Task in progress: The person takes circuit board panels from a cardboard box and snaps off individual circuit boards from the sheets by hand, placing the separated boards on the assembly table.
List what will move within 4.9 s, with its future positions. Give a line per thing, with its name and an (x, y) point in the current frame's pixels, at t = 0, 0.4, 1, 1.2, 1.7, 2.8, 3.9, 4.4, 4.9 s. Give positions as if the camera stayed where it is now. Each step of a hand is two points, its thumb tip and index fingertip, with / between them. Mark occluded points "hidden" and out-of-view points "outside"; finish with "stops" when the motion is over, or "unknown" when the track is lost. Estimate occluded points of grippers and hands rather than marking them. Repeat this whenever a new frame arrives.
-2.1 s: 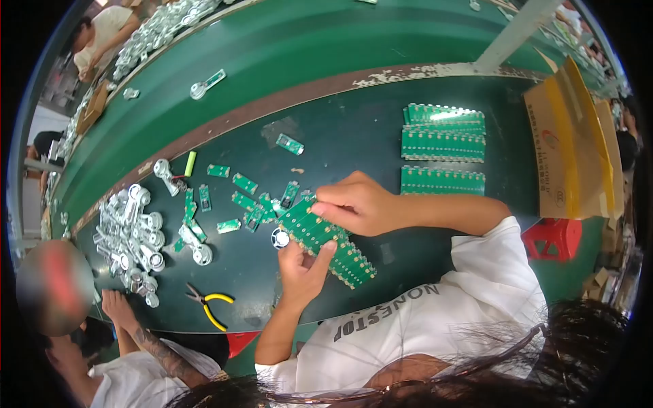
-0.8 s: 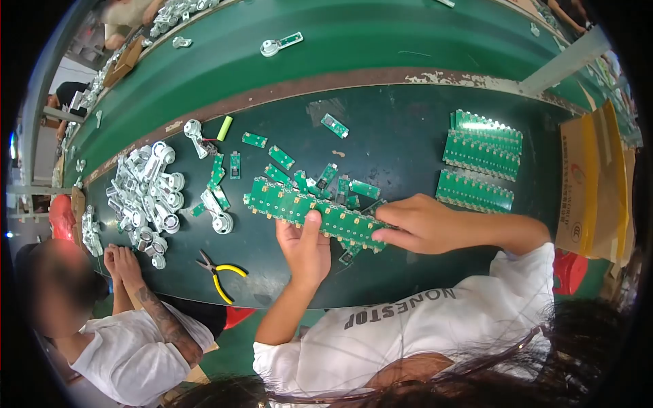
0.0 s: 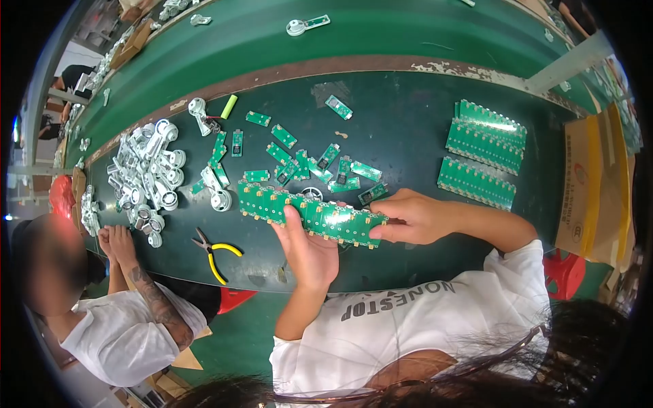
green circuit board panel: (312, 215) (307, 205) (273, 225) stops
short green circuit board section: hidden hidden (355, 204) (359, 205) (365, 212) (369, 219) (353, 200) (352, 199) (363, 215)
left hand: (284, 208)/(284, 190) (284, 203)/(271, 186) (345, 220)/(336, 191) (353, 212)/(349, 212) (360, 212)/(359, 217) (361, 223)/(362, 226) (357, 205)/(349, 203) (354, 203)/(346, 201) (354, 211)/(352, 219)
right hand: (373, 239)/(388, 226) (372, 217)/(384, 209) (355, 205)/(368, 200) (362, 203)/(370, 196) (366, 212)/(374, 205) (365, 227)/(372, 218) (363, 200)/(378, 199) (363, 196)/(377, 198) (367, 222)/(374, 212)

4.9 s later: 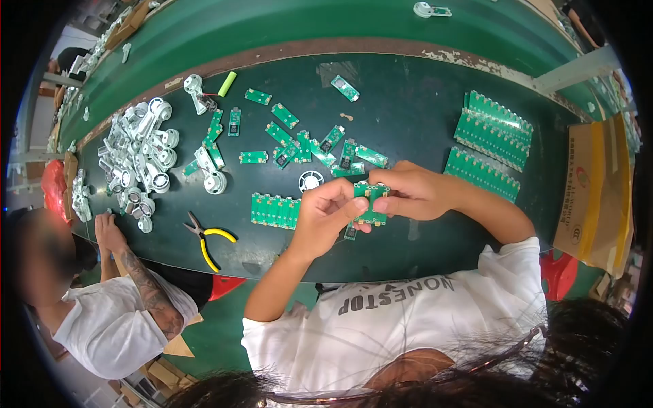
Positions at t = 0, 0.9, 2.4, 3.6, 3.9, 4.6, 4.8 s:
green circuit board panel: (280, 211) (280, 211) hidden hidden (314, 251) (306, 246) (318, 229)
bunch of white plastic fan housings: (155, 118) (155, 118) (155, 118) (155, 118) (155, 118) (162, 81) (172, 59)
left hand: (361, 198)/(357, 206) (362, 207)/(350, 216) (342, 234)/(339, 229) (338, 221)/(324, 210) (327, 251)/(298, 191) (179, 81)/(167, 81) (186, 44)/(176, 49)
right hand: (375, 211)/(382, 200) (378, 223)/(383, 207) (371, 243)/(377, 222) (369, 230)/(356, 160) (351, 231)/(353, 216) (354, 230)/(359, 222) (364, 221)/(367, 213)

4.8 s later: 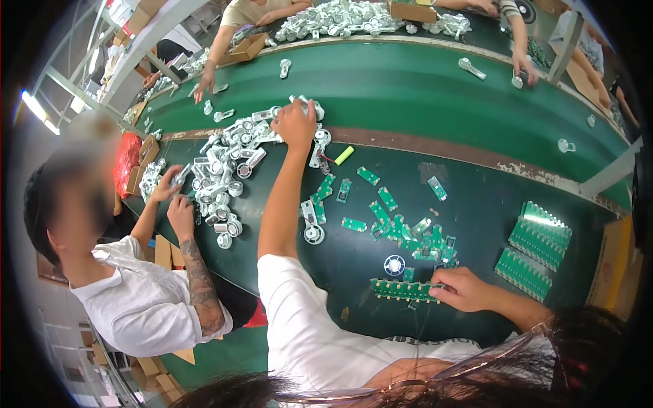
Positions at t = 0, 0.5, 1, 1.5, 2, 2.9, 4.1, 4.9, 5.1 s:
green circuit board panel: (407, 292) (415, 290) (418, 278) (412, 295) (438, 281) (427, 315) (414, 279) (427, 273) (424, 275)
bunch of white plastic fan housings: (298, 112) (310, 106) (365, 78) (466, 99) stops
bunch of white plastic fan housings: (233, 141) (233, 141) (233, 141) (233, 141) (233, 141) (233, 141) (274, 121) (407, 91) (407, 91)
white plastic fan housing: hidden hidden hidden hidden hidden hidden hidden (297, 146) (297, 132)
white fan housing with wired green battery: (320, 145) (320, 145) (320, 145) (320, 145) (334, 160) (328, 160) stops
left hand: (312, 103)/(300, 103) (296, 129)/(277, 111) (369, 77)/(339, 50) (351, 140)/(334, 110) (353, 178)/(324, 144) (429, 323)/(432, 313) (285, 138)/(263, 124) (294, 149)/(292, 128) (299, 150)/(294, 134)
right hand: (432, 294)/(435, 289) (439, 299)/(446, 293) (439, 288)/(445, 284) (437, 298)/(441, 291) (457, 280)/(463, 278) (440, 322)/(441, 312) (428, 295)/(438, 289) (436, 289)/(444, 282) (431, 292)/(441, 286)

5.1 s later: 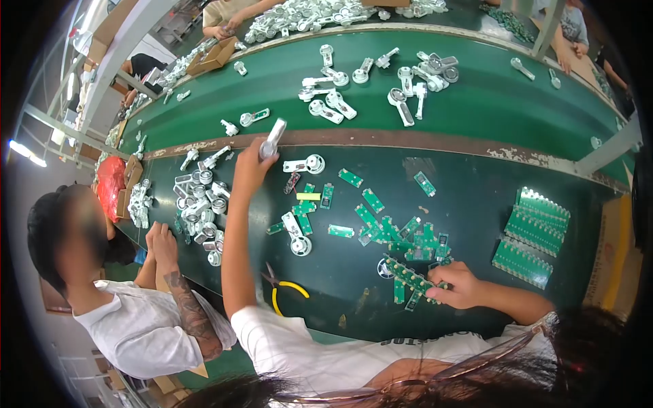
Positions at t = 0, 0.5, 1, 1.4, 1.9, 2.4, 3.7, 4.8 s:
green circuit board panel: (416, 280) (416, 282) (416, 281) (442, 277) (424, 282) (412, 294) (406, 284) (418, 284)
small white plastic fan part: (230, 128) (227, 122) (324, 88) (391, 107) stops
left hand: (276, 158)/(270, 142) (243, 115)/(229, 110) (331, 104)/(325, 86) (434, 296)/(441, 262) (422, 295)/(423, 282) (411, 301)/(412, 290) (416, 299)/(409, 286) (422, 287)/(422, 284)
right hand: (425, 296)/(436, 289) (426, 295)/(437, 289) (426, 296)/(435, 289) (453, 279)/(454, 277) (431, 300)/(441, 282) (428, 307)/(429, 293) (423, 293)/(424, 281) (429, 295)/(428, 280)

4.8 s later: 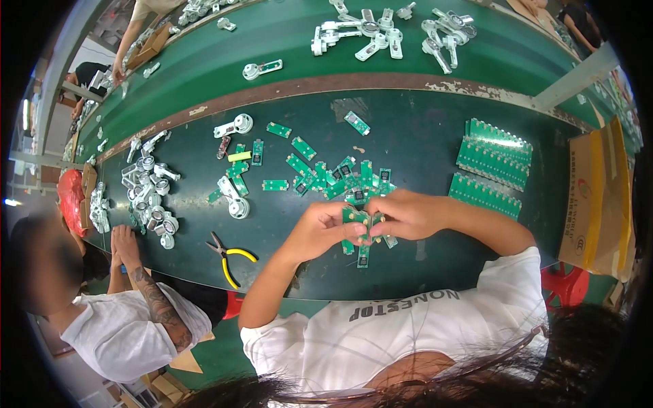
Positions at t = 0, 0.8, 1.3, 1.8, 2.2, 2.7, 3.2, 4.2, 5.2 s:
green circuit board panel: (359, 226) (360, 213) hidden hidden hidden hidden hidden hidden hidden
green circuit board panel: (485, 196) (485, 196) (485, 196) (483, 199) (359, 236) (319, 253) (336, 259) (336, 270) (259, 280)
left hand: (363, 229)/(365, 226) (354, 222)/(347, 228) (309, 186)/(294, 171) (359, 210)/(365, 199) (337, 244)/(328, 207) (331, 262)/(318, 227) (344, 268)/(352, 254) (356, 274)/(357, 262) (328, 240)/(328, 225)
right hand: (374, 238)/(371, 222) (369, 225)/(369, 212) (499, 205)/(520, 178) (513, 214)/(518, 206) (405, 237)/(395, 204) (357, 248)/(358, 236) (365, 256)/(369, 249) (372, 274)/(367, 266) (432, 203)/(429, 184)

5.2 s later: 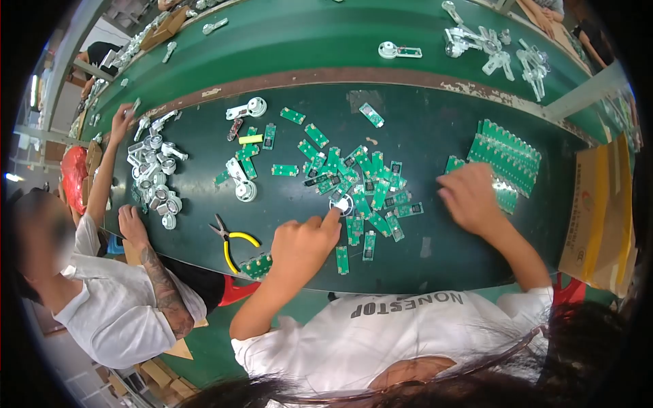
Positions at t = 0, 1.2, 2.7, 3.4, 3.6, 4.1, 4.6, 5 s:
green circuit board panel: (261, 265) (250, 310) (360, 216) (364, 226) (380, 211) (378, 213) (375, 232) (370, 231)
small round white spoked part: (342, 204) (377, 84) hidden hidden hidden hidden hidden hidden
left hand: (335, 229)/(337, 213) (225, 267)/(233, 256) (361, 221)/(362, 197) (364, 226)/(364, 215) (373, 218)/(380, 175) (378, 225)/(374, 206) (376, 245)/(378, 229) (380, 245)/(371, 231)
right hand: (442, 199)/(440, 179) (368, 89)/(363, 83) (386, 210)/(383, 192) (396, 244)/(394, 225) (380, 227)/(384, 192) (395, 224)/(396, 209) (393, 240)/(391, 228) (396, 233)/(385, 220)

